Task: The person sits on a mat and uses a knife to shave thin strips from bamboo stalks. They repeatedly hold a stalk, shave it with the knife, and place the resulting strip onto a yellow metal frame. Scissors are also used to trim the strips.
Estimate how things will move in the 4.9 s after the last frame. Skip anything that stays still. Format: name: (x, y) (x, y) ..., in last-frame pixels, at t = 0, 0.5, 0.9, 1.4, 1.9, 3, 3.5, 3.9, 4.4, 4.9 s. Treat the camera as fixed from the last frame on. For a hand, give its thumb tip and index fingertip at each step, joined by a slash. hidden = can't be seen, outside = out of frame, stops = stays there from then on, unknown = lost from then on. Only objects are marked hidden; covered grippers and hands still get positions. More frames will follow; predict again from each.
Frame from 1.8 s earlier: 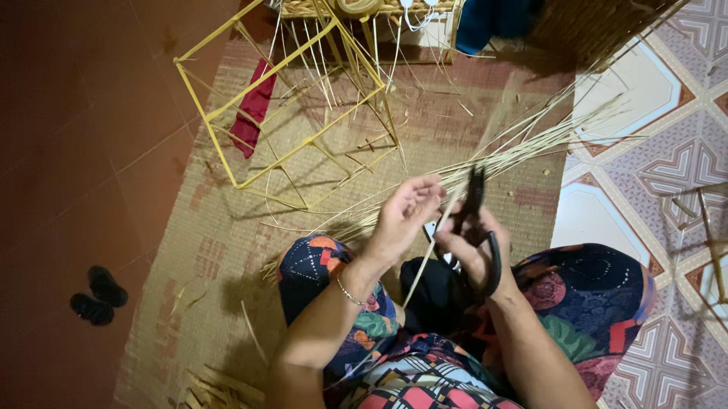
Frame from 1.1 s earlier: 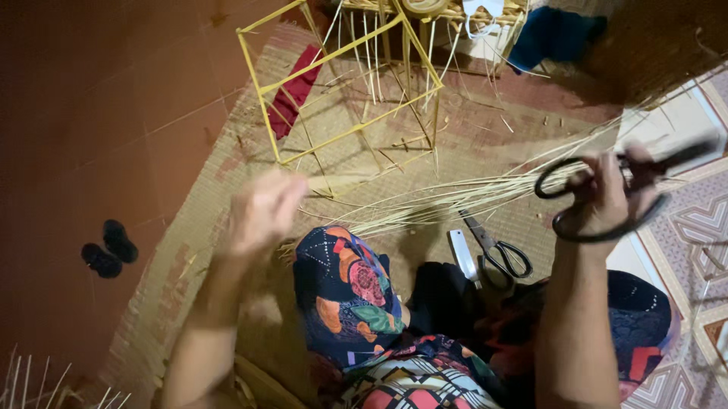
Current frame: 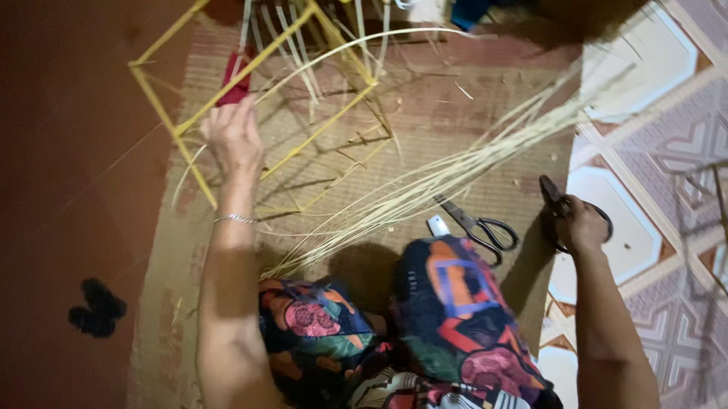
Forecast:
knife with wooden handle: (439, 227) (439, 227) (439, 227) (443, 239) (445, 235) hidden (434, 330) (432, 323) (429, 317) (398, 325)
thin bamboo strip: (313, 61) (238, 92) stops
thin bamboo strip: hidden hidden hidden hidden hidden (418, 272) (422, 277) (372, 275) (391, 264) (380, 278)
left hand: (253, 112)/(255, 99) (340, 236)/(342, 225) (399, 281)/(405, 272) (416, 268)/(425, 261) (356, 199)/(357, 191) (375, 302)/(374, 298) (373, 314)/(371, 310) (362, 292)/(361, 287) (358, 296)/(356, 291) (342, 321)/(339, 320)
right hand: (554, 209)/(560, 191) (508, 210)/(513, 204) (470, 228)/(473, 219) (514, 285)/(520, 278) (551, 290)/(556, 285) unknown

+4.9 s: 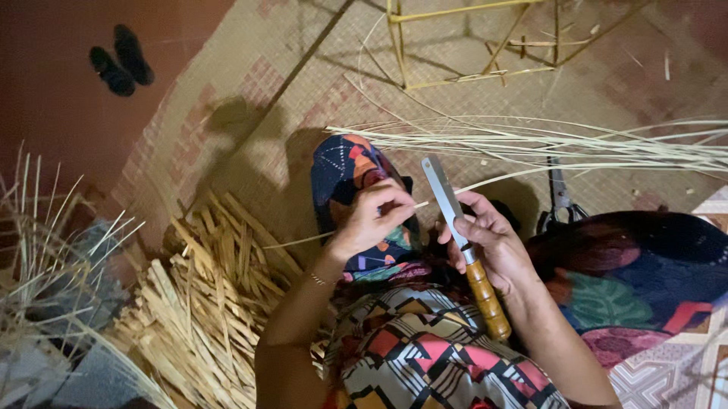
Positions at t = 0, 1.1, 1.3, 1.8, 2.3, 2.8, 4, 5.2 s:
knife with wooden handle: (461, 239) (470, 241) (471, 245) (500, 238) (476, 240) (515, 240) (512, 242) (488, 248)
thin bamboo strip: (478, 185) (527, 184) (536, 179) (526, 193) (522, 190) (474, 206) (457, 211) (502, 198)
left hand: (412, 209)/(410, 206) (433, 204)/(438, 198) (434, 212)/(439, 213) (403, 220)/(406, 218) (442, 218)/(440, 212) (389, 221)/(388, 223) (402, 226)/(406, 220) (440, 210)/(443, 206)
right hand: (458, 221)/(451, 197) (470, 228)/(467, 199) (468, 229)/(463, 205) (501, 220)/(496, 204) (480, 223)/(477, 206) (520, 221)/(516, 207) (514, 225)/(514, 211) (490, 232)/(482, 201)

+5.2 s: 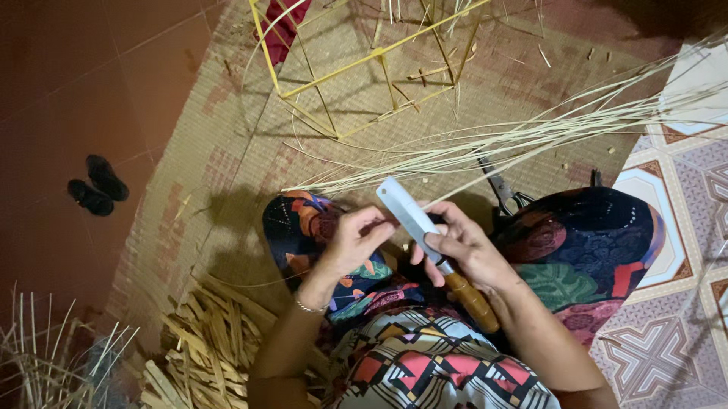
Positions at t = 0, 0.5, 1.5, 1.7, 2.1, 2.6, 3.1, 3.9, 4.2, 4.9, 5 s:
knife with wooden handle: (433, 250) (460, 239) (451, 245) (518, 221) (440, 251) (453, 245) (435, 252) (444, 246) (445, 244) (467, 235) (462, 237)
thin bamboo strip: (437, 202) (397, 229) (405, 218) (418, 205) (444, 200) (458, 201) (433, 188) (448, 199) (447, 200) (416, 213) (402, 216)
left hand: (390, 227)/(393, 223) (374, 242)/(377, 242) (386, 229)/(386, 218) (348, 235)/(351, 229) (390, 230)/(390, 228) (381, 238)/(385, 238) (381, 225)/(382, 219) (374, 243)/(379, 246) (357, 246)/(363, 245) (344, 243)/(344, 244) (345, 236)/(346, 235)
right hand: (430, 235)/(418, 210) (460, 225)/(453, 211) (450, 228)/(443, 204) (521, 205)/(522, 178) (439, 238)/(425, 206) (450, 229)/(441, 214) (432, 239)/(417, 205) (440, 232)/(431, 214) (442, 230)/(434, 213) (464, 218)/(460, 201) (462, 219)/(458, 203)

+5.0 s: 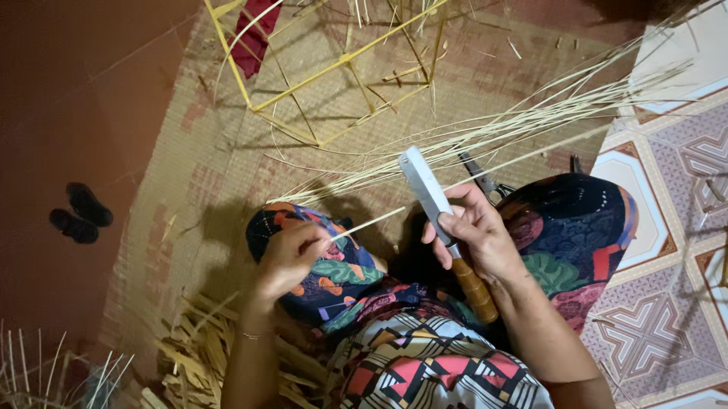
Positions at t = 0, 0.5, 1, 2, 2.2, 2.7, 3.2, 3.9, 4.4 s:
knife with wooden handle: (446, 233) (494, 226) (531, 206) (436, 234) (423, 218) (427, 231) (445, 221) (468, 211) (455, 225)
thin bamboo strip: (387, 216) (362, 225) (259, 191) (296, 193) (328, 193) (448, 152) (472, 145) (492, 124) (495, 135)
left hand: (331, 240)/(333, 238) (319, 243)/(326, 235) (248, 194)/(248, 190) (275, 197)/(290, 189) (298, 208)/(315, 202) (366, 203)/(367, 194) (331, 227)/(334, 227) (381, 189)/(382, 187) (378, 206)/(383, 207)
right hand: (444, 215)/(440, 199) (497, 206)/(498, 185) (540, 190)/(530, 156) (439, 224)/(411, 173) (422, 201)/(407, 163) (419, 214)/(405, 185) (444, 201)/(435, 179) (466, 200)/(458, 145) (452, 203)/(446, 175)

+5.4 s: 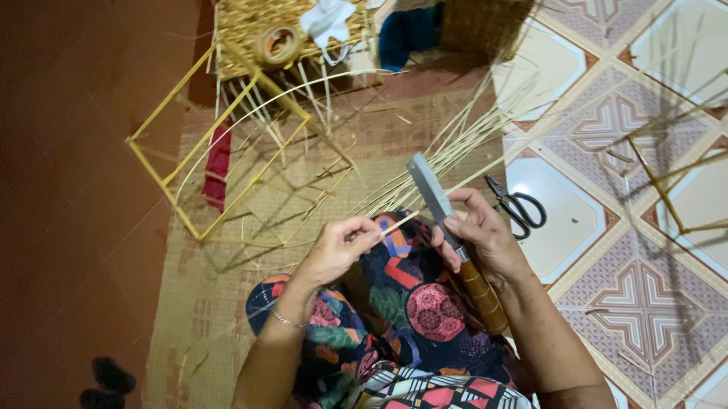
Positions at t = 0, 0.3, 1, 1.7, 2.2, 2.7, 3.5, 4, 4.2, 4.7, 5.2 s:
knife with wooden handle: (454, 239) (457, 245) (437, 233) (432, 238) (443, 229) (449, 227) (464, 226) (517, 209) (614, 186) (446, 258) (456, 243)
thin bamboo strip: (457, 189) (469, 190) (419, 219) (415, 228) (397, 241) (381, 244) (373, 253) (377, 254) (353, 242) (398, 230) (381, 235)
left hand: (377, 235)/(382, 238) (366, 245)/(369, 249) (363, 260)/(367, 262) (374, 262)/(376, 265) (352, 274)/(354, 276) (330, 275)/(334, 271) (337, 276)/(341, 276) (338, 272)/(341, 274) (332, 261)/(336, 260) (392, 238)/(393, 220) (368, 245)/(371, 243)
right hand: (446, 220)/(441, 202) (452, 224)/(448, 207) (436, 230)/(430, 211) (431, 231)/(426, 221) (444, 219)/(439, 211) (449, 213)/(446, 213) (464, 210)/(460, 206) (524, 185)/(526, 179) (614, 165)/(619, 161) (444, 239)/(430, 211) (452, 228)/(435, 197)

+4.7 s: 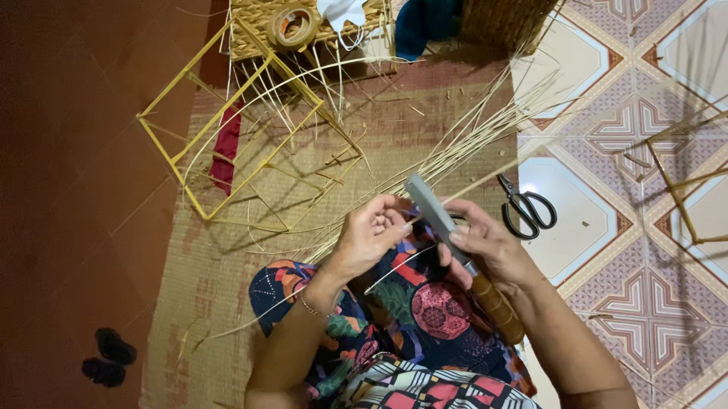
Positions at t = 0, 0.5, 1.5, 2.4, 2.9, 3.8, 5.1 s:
knife with wooden handle: (458, 252) (470, 238) (523, 210) (586, 191) (517, 257) (616, 275) (526, 251)
thin bamboo strip: (412, 222) (394, 225) (342, 245) (242, 194) (264, 113) (224, 136) (224, 136)
left hand: (405, 229)/(406, 210) (380, 234)/(382, 232) (311, 259)/(312, 259) (230, 195)/(230, 192) (259, 116)/(258, 113) (330, 204)/(336, 199) (363, 200)/(364, 200)
right hand: (458, 234)/(445, 203) (468, 223)/(452, 190) (530, 190)/(523, 164) (595, 177)/(595, 163) (522, 243)/(502, 225) (570, 238)/(559, 216) (534, 223)/(522, 206)

